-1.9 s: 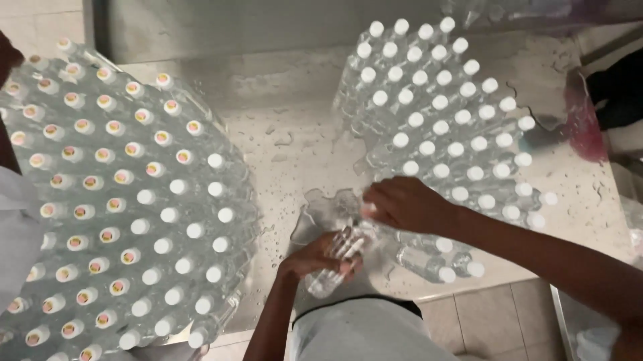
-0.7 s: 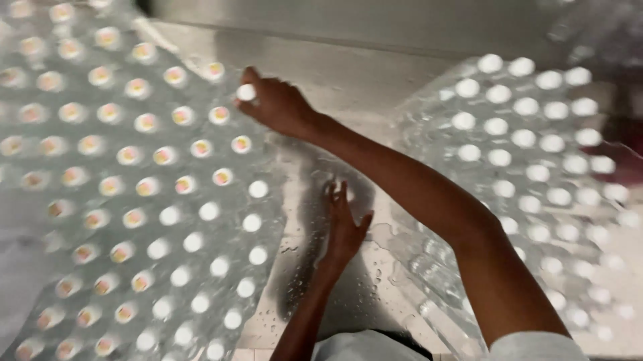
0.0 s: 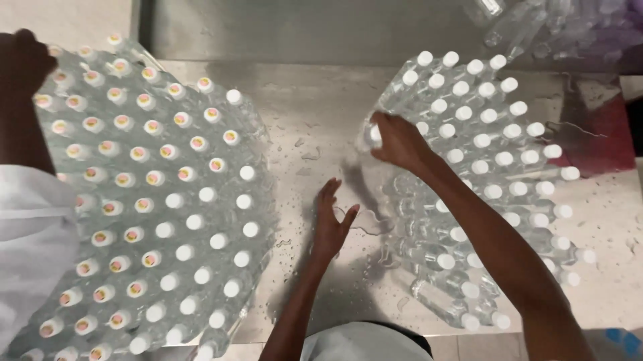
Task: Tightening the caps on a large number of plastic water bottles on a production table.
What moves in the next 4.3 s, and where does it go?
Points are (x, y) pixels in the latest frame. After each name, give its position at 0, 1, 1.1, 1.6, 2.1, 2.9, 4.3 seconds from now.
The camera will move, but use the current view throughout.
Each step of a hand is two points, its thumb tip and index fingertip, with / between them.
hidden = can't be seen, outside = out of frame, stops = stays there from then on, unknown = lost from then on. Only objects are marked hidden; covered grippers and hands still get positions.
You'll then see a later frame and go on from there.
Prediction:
clear water bottle with white cap: (372, 152) (344, 245) (343, 245) (343, 249) (353, 276) (269, 106) (249, 93)
left hand: (359, 208)/(340, 182) (348, 259)/(357, 241) (353, 262)/(357, 239) (348, 272)/(356, 243) (354, 293)/(366, 269) (330, 195)/(301, 168) (342, 224)/(322, 195)
right hand: (374, 151)/(374, 122) (366, 204)/(360, 199) (365, 206)/(370, 206) (385, 224)/(375, 205) (386, 229)/(405, 234) (253, 84)/(265, 82) (359, 157)/(352, 131)

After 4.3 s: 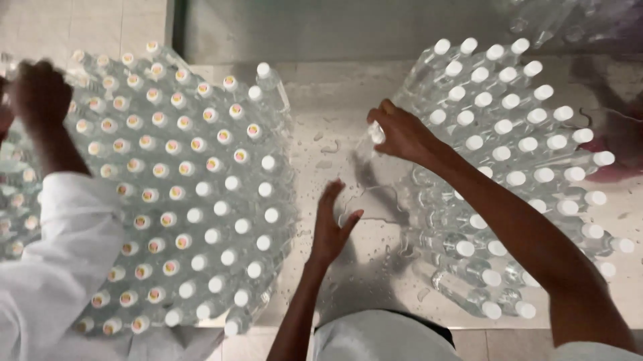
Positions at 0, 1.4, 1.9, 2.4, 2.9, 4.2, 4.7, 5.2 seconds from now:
clear water bottle with white cap: (370, 150) (363, 269) (372, 190) (283, 139) (279, 132) stops
clear water bottle with white cap: hidden hidden hidden hidden (418, 139) (368, 231) (368, 242) (361, 270)
left hand: (364, 213)/(344, 186) (354, 285)/(382, 279) (375, 215)/(356, 183) (349, 192)/(312, 165) (371, 223)/(353, 194) (377, 249)/(381, 232) (374, 275)/(378, 242) (345, 289)/(378, 281)
right hand: (380, 149)/(373, 124) (387, 242)/(389, 218) (380, 156)/(397, 171) (273, 128)/(279, 107) (429, 145)/(436, 119) (392, 200)/(378, 183) (392, 211)/(398, 205) (395, 228)/(406, 226)

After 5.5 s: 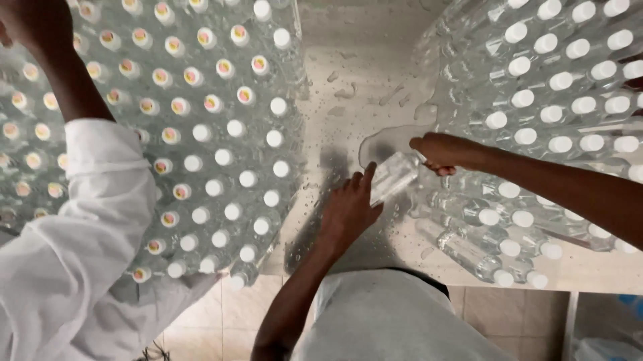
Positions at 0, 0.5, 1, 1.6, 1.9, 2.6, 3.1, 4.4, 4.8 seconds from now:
clear water bottle with white cap: (394, 176) (301, 108) stops
clear water bottle with white cap: hidden hidden (458, 136) (399, 191) (392, 188) (385, 213) (384, 219) (342, 79) (305, 46)
left hand: (378, 205)/(372, 165) (362, 160)/(328, 132) (359, 190)/(342, 166) (399, 203)/(395, 191) (395, 197)/(398, 193) (384, 231)/(394, 213) (378, 245)/(390, 228) (366, 111)/(315, 79) (382, 174)/(360, 143)
right hand: (404, 142)/(428, 167) (287, 88)/(295, 67) (459, 143)/(478, 111) (407, 181)/(405, 136) (405, 168)/(399, 134) (417, 174)/(423, 173) (432, 210)/(421, 178) (328, 55)/(341, 47) (309, 17)/outside

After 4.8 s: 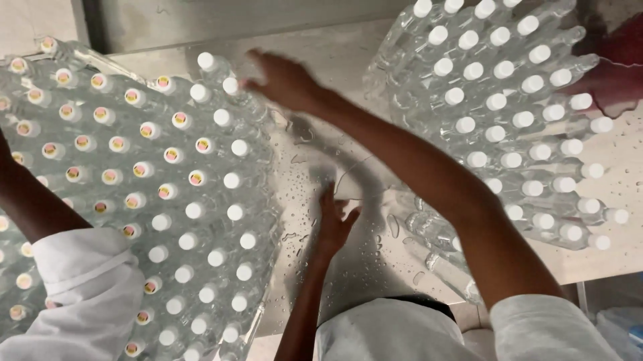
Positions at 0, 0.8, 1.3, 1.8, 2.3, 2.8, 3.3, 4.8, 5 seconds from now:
clear water bottle with white cap: hidden (352, 188) (355, 213) (354, 214) (361, 245) (368, 308) (336, 179) (274, 148) (274, 148)
left hand: (358, 208)/(330, 181) (365, 216)/(335, 174) (358, 217)/(364, 203) (362, 223)/(368, 207) (367, 269)/(376, 243) (353, 324)/(388, 312) (350, 193)/(320, 169) (382, 265)/(370, 240) (376, 262)/(369, 243)
right hand: (251, 80)/(254, 52) (357, 187)/(345, 150) (355, 186)/(345, 152) (365, 174)/(349, 155) (374, 194)/(377, 185) (403, 301)/(408, 269) (335, 144)/(353, 147) (369, 238)/(365, 190) (365, 239)/(359, 193)

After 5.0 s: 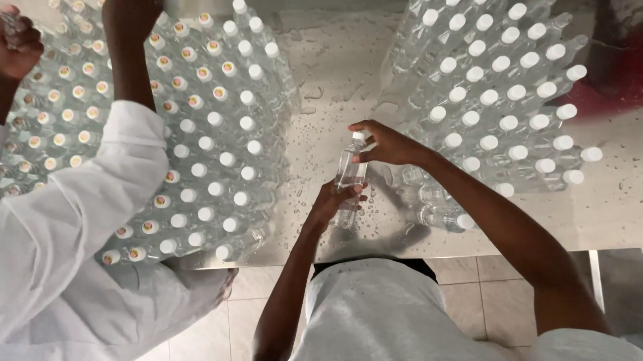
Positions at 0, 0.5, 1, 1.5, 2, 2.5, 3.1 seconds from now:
clear water bottle with white cap: (350, 178) (351, 185) (350, 239) (346, 166) (285, 122) stops
clear water bottle with white cap: hidden hidden hidden hidden hidden (402, 142) (349, 197)
left hand: (362, 186)/(359, 180) (364, 203)/(358, 182) (339, 245)/(375, 240) (346, 183)/(331, 155) (346, 202)/(326, 175) (368, 202)/(358, 174) (365, 203)/(360, 193)
right hand: (353, 162)/(353, 129) (367, 150)/(364, 146) (387, 220)/(387, 195) (353, 139)/(358, 143) (285, 114)/(283, 89) (416, 142)/(414, 117) (362, 182)/(355, 150)

